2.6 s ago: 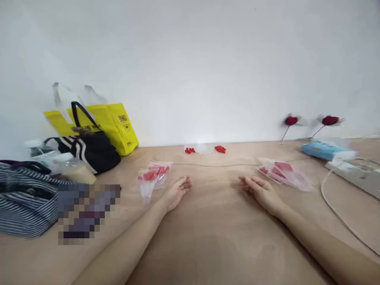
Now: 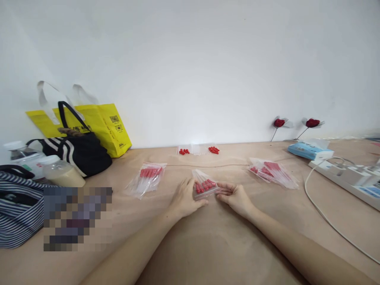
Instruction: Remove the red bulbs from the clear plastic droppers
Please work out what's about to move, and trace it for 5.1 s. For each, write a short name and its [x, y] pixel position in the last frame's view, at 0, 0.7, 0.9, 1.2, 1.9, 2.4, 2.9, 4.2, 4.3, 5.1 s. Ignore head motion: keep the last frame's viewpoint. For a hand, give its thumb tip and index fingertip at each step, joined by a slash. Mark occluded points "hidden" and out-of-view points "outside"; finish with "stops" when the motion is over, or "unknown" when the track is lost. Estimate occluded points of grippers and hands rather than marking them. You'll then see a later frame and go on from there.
clear zip bag: [204, 184] [208, 183] [210, 183] [212, 179] [210, 179] [204, 182] [204, 189] [201, 185] stops
left hand: [206, 201]/[199, 187] [206, 189]/[205, 188] [207, 187]/[204, 187] [209, 184]/[204, 187] [212, 187]/[207, 188] [199, 187]/[197, 176] [201, 196]/[205, 186] [200, 193]/[199, 184] stops
right hand: [216, 195]/[213, 187] [213, 201]/[212, 206] [206, 201]/[207, 194] [206, 190]/[207, 194] [209, 187]/[209, 191] [210, 187]/[208, 191] [220, 186]/[220, 186] [207, 186]/[207, 184] [207, 188]/[207, 183] [208, 192]/[205, 188]

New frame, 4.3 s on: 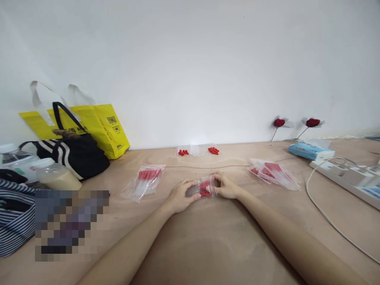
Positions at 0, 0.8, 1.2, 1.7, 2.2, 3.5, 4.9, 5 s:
clear zip bag: [201, 188] [200, 189] [199, 189] [199, 187] [187, 183] [187, 183] [192, 187] [194, 188]
bunch of red-bulb droppers: [204, 188] [207, 189] [212, 186] [217, 182] [228, 170] [228, 176] [220, 178] [221, 180]
single red-bulb dropper: [205, 195] [204, 195] [204, 194] [203, 193] [189, 184] [189, 185] [194, 189] [197, 189]
left hand: [200, 195]/[199, 186] [200, 196]/[200, 185] [200, 195]/[198, 182] [199, 194]/[196, 182] [181, 190]/[182, 179] [182, 190]/[183, 180] [187, 194]/[190, 181] [189, 195]/[192, 183]
right hand: [207, 190]/[207, 185] [208, 195]/[205, 190] [209, 193]/[207, 187] [212, 185]/[212, 181] [226, 172]/[228, 169] [222, 176]/[229, 176] [216, 180]/[215, 180] [211, 184]/[208, 185]

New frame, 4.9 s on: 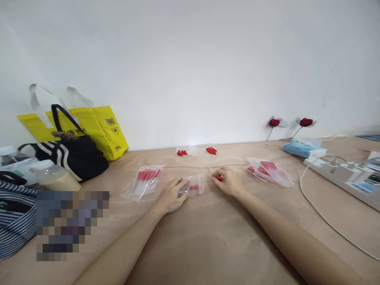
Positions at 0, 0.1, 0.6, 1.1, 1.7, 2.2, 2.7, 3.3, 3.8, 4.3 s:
clear zip bag: [191, 186] [193, 187] [192, 188] [185, 181] [181, 180] [178, 172] [180, 167] stops
clear zip bag: [144, 182] [144, 182] [144, 182] [144, 182] [144, 182] [144, 182] [151, 177] [185, 185] [192, 193] [193, 194]
single red-bulb dropper: [193, 188] [195, 188] [200, 188] [217, 182] [213, 181] stops
bunch of red-bulb droppers: [147, 176] [147, 176] [147, 176] [147, 176] [147, 176] [147, 176] [153, 174] [191, 184] [200, 191] [201, 196]
left hand: [186, 193]/[189, 181] [188, 194]/[191, 182] [191, 196]/[192, 184] [181, 187]/[184, 179] [198, 199]/[197, 187] [192, 183]/[191, 179] [153, 173]/[149, 172] [184, 190]/[193, 183] [206, 202]/[204, 197] [207, 189]/[209, 193]
right hand: [214, 179]/[213, 179] [209, 183]/[206, 184] [204, 188]/[203, 188] [220, 176]/[221, 178] [211, 185]/[214, 184] [221, 178]/[222, 180] [221, 178]/[222, 180] [214, 191]/[213, 194] [207, 193]/[209, 198] [211, 197]/[212, 201]

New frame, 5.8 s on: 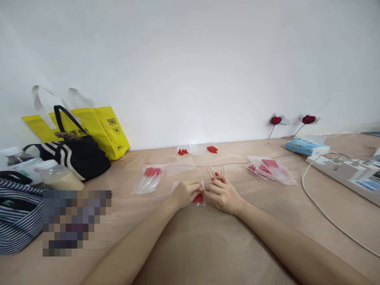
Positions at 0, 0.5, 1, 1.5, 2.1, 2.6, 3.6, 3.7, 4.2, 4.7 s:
left hand: [201, 190]/[203, 195] [201, 189]/[204, 193] [200, 190]/[203, 195] [200, 190]/[203, 196] [198, 195]/[204, 186] [192, 206]/[195, 189] [187, 204]/[191, 189] [187, 204]/[191, 190] stops
right hand: [209, 193]/[205, 195] [209, 193]/[206, 192] [208, 191]/[209, 196] [207, 191]/[207, 194] [209, 195]/[210, 199] [205, 198]/[202, 201] [202, 204]/[192, 196] [200, 206]/[194, 195] [197, 212]/[196, 199] [201, 209]/[199, 198]

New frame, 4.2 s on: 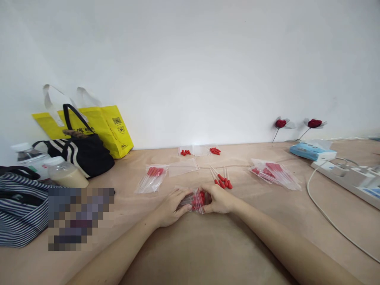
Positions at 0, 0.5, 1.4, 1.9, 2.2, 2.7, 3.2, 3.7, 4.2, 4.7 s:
clear zip bag: [192, 199] [193, 200] [192, 200] [191, 197] [192, 197] [193, 198] [193, 199] [192, 198] [188, 192] [186, 189]
bunch of red-bulb droppers: [199, 199] [202, 198] [204, 200] [203, 197] [204, 197] [206, 194] [207, 195] [206, 191] [222, 180] [244, 171]
left hand: [191, 206]/[195, 193] [191, 207]/[195, 193] [190, 207]/[196, 195] [188, 203]/[194, 191] [188, 203]/[194, 192] [188, 202]/[194, 192] [187, 203]/[194, 193] [186, 202]/[193, 191] [183, 200]/[189, 189] [179, 198]/[185, 186]
right hand: [200, 213]/[198, 200] [204, 210]/[201, 199] [207, 215]/[205, 202] [204, 206]/[203, 198] [205, 209]/[205, 201] [204, 207]/[205, 200] [208, 210]/[206, 203] [198, 206]/[198, 197] [217, 187]/[217, 185] [240, 172]/[242, 169]

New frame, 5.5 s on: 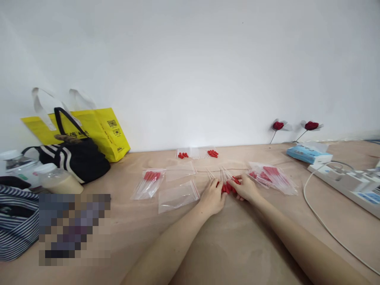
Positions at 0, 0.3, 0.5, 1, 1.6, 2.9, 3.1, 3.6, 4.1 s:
clear zip bag: [178, 196] [178, 196] [178, 196] [178, 193] [177, 159] [181, 170] stops
clear zip bag of red-bulb droppers: [149, 184] [149, 184] [149, 184] [149, 184] [149, 184] [153, 176] [172, 179] [194, 204] [195, 203]
left hand: [226, 194]/[227, 184] [224, 195]/[226, 190] [221, 192]/[224, 187] [191, 208]/[187, 187] [175, 166]/[177, 157] [147, 175]/[148, 170] [166, 187]/[172, 178] [193, 217]/[203, 198] [209, 190]/[201, 197]
right hand: [228, 181]/[232, 180] [233, 181]/[234, 185] [235, 185]/[235, 181] [231, 181]/[237, 182] [234, 177]/[233, 183] [218, 191]/[215, 189] [210, 191]/[208, 196] [205, 206]/[206, 196] [207, 201]/[210, 190]

